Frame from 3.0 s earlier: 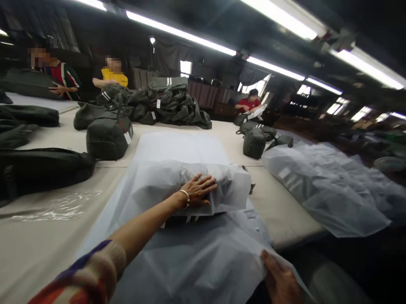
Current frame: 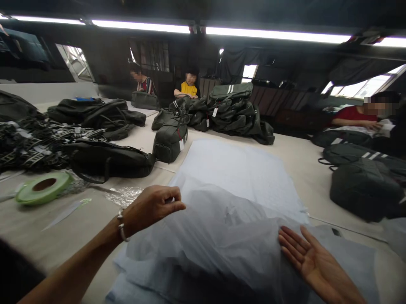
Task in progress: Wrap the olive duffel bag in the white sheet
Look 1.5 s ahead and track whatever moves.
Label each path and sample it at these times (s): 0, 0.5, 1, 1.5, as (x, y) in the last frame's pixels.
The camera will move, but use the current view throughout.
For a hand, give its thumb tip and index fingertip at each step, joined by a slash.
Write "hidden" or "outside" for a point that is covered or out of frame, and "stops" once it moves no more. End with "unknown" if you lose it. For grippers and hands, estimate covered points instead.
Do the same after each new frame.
white translucent wrapping sheet: (222, 245) (223, 237) (241, 235) (248, 234)
left hand: (186, 204)/(177, 207) (218, 207)/(215, 192) (228, 210)/(224, 211) (223, 211)/(215, 213)
right hand: (291, 233)/(284, 228) (290, 237)/(287, 229) (293, 232)/(293, 231) (290, 224)/(286, 214)

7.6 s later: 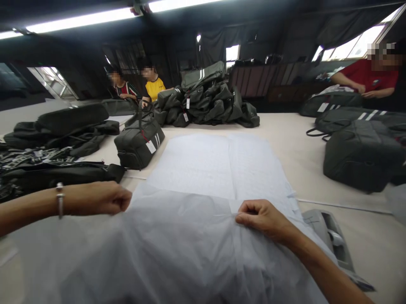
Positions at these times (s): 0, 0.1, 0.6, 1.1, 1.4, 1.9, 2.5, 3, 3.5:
white translucent wrapping sheet: (181, 249) (178, 251) (172, 251) (171, 251) (158, 254) (173, 265) (202, 297) (218, 301) (215, 298)
right hand: (235, 218)/(242, 224) (235, 218)/(242, 223) (249, 236)/(257, 240) (239, 227)/(247, 229) (237, 228)/(245, 225) (361, 270)/(331, 246) outside outside/(394, 284) (357, 259)/(349, 262)

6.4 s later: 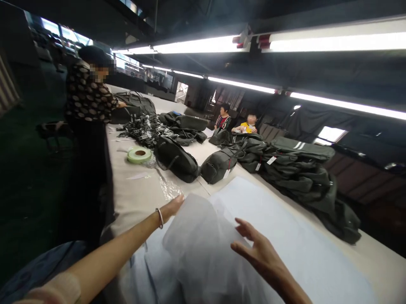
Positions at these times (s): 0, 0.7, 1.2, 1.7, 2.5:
white translucent wrapping sheet: hidden (208, 228) (209, 226) (211, 237) (235, 257)
right hand: (233, 243)/(237, 223) (226, 222)/(227, 223) (229, 223)/(230, 228) (229, 222)/(230, 227) (227, 215)/(228, 225)

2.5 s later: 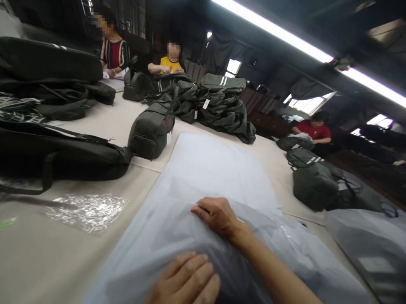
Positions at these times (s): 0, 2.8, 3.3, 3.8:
white translucent wrapping sheet: (219, 253) hidden (256, 263) (240, 265)
right hand: (191, 209)/(196, 215) (326, 254)/(317, 254) unknown

